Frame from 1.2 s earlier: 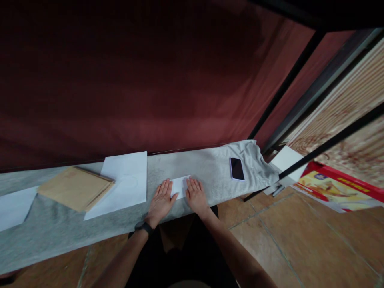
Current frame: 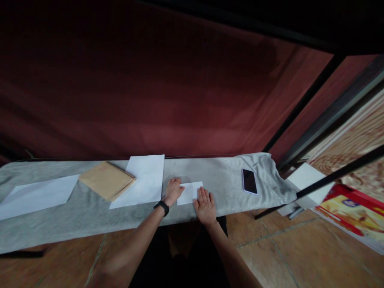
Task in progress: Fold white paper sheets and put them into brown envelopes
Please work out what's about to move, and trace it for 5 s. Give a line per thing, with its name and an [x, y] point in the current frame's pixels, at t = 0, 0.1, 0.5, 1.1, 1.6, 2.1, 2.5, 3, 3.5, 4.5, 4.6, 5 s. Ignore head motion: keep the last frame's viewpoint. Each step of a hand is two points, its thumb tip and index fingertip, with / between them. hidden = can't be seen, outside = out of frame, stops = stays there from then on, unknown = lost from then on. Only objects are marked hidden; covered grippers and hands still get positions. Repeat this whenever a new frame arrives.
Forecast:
left hand: [181, 187]/[181, 184] [182, 187]/[181, 182] [194, 206]/[194, 195] [179, 206]/[187, 200] [188, 210]/[190, 197] [184, 210]/[180, 196] [190, 206]/[189, 193] [189, 202]/[187, 190] [183, 199]/[179, 188] [186, 195]/[184, 184] [185, 195]/[183, 184] [194, 195]/[194, 184]
right hand: [196, 200]/[199, 190] [196, 200]/[199, 190] [198, 200]/[198, 190] [199, 200]/[202, 191] [189, 207]/[192, 195] [200, 206]/[203, 195] [197, 202]/[198, 192] [194, 200]/[197, 189] [200, 198]/[203, 188] [198, 191]/[201, 183] [199, 192]/[202, 183] [204, 196]/[204, 187]

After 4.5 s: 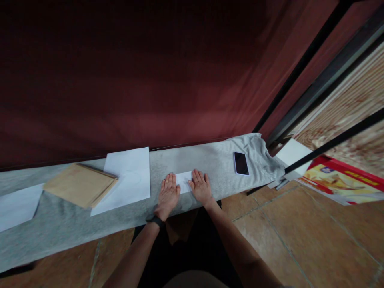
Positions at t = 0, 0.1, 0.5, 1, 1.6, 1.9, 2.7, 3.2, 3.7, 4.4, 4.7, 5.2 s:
left hand: [177, 187]/[174, 177] [176, 187]/[173, 177] [185, 186]/[185, 175] [194, 184]/[196, 175] [189, 177]/[186, 168] [176, 179]/[172, 170] [188, 192]/[193, 185] [191, 183]/[194, 181] [179, 184]/[176, 186] [177, 191]/[174, 197] [180, 191]/[178, 185] [183, 188]/[180, 177]
right hand: [190, 182]/[192, 172] [190, 182]/[193, 172] [196, 186]/[196, 176] [197, 191]/[194, 184] [198, 191]/[194, 185] [198, 191]/[194, 185] [202, 187]/[197, 183] [205, 185]/[199, 180] unknown

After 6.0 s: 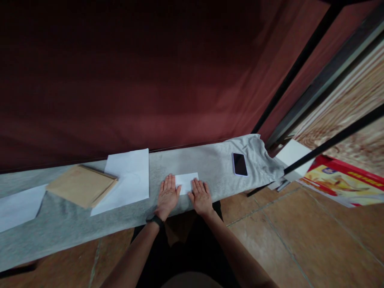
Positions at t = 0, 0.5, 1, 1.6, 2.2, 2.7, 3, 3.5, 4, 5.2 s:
left hand: [178, 187]/[173, 178] [198, 187]/[200, 178] [184, 185]/[182, 175] [175, 190]/[174, 179] [178, 189]/[173, 178] [178, 189]/[173, 178] [176, 190]/[171, 179] [186, 191]/[183, 180] [185, 191]/[184, 180] [175, 185]/[176, 180]
right hand: [189, 193]/[191, 182] [193, 194]/[193, 183] [193, 192]/[195, 182] [177, 189]/[179, 179] [195, 183]/[197, 173] [188, 196]/[191, 184] [191, 195]/[195, 184] [193, 195]/[195, 184] [193, 195]/[195, 184] [192, 185]/[194, 175]

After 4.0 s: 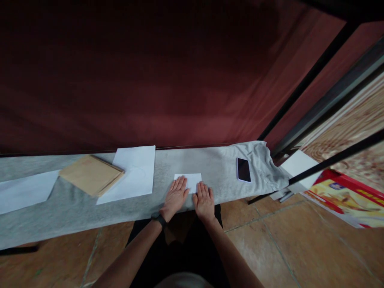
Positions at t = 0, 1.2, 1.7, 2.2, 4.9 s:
left hand: [187, 190]/[187, 180] [178, 183]/[180, 178] [180, 186]/[180, 185] [173, 183]/[180, 183] [93, 186]/[90, 192]
right hand: [195, 195]/[198, 184] [195, 185]/[198, 175] [203, 182]/[202, 175] [206, 186]/[198, 181] [196, 191]/[199, 180]

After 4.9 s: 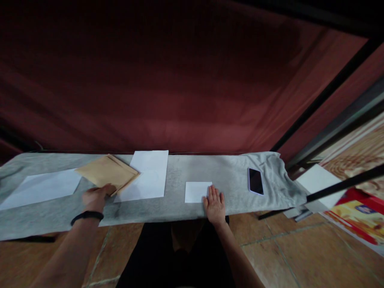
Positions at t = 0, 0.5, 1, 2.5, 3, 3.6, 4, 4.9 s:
folded white paper: [199, 192] [199, 192] [199, 192] [199, 192] [199, 190] [201, 191] [201, 197] [207, 194]
brown envelope: [107, 174] [135, 189] [169, 197] [180, 213] [159, 204] [159, 204] [161, 206] [170, 206]
left hand: [114, 184]/[111, 189] [153, 202]/[147, 203] [179, 210]/[174, 210] [179, 223]/[190, 200] [164, 214]/[167, 188] [166, 213]/[166, 187] [167, 217]/[170, 190] [173, 219]/[179, 191]
right hand: [206, 198]/[210, 188] [203, 196]/[205, 187] [188, 201]/[188, 201] [208, 214]/[203, 217] [207, 195]/[213, 190] [216, 193]/[215, 195] [215, 197]/[212, 198] [221, 191]/[219, 192]

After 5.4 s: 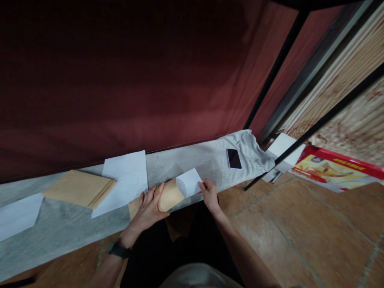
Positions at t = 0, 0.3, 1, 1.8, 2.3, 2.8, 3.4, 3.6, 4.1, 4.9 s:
brown envelope: [157, 201] [161, 197] [162, 198] [167, 190] [173, 179] [179, 174] stops
left hand: [166, 211]/[163, 184] [168, 208]/[168, 183] [168, 207]/[171, 184] [173, 203]/[172, 182] [180, 194]/[175, 196] [175, 185]/[170, 176] [177, 195]/[179, 189] [172, 197]/[179, 190] [181, 182]/[182, 174] [187, 176]/[188, 167]
right hand: [200, 183]/[198, 185] [189, 192]/[187, 197] [186, 194]/[186, 200] [189, 190]/[190, 193] [190, 188]/[190, 189] [193, 182]/[193, 178] [193, 187]/[190, 182] [194, 187]/[190, 182] [190, 188]/[187, 182] [189, 189]/[186, 182]

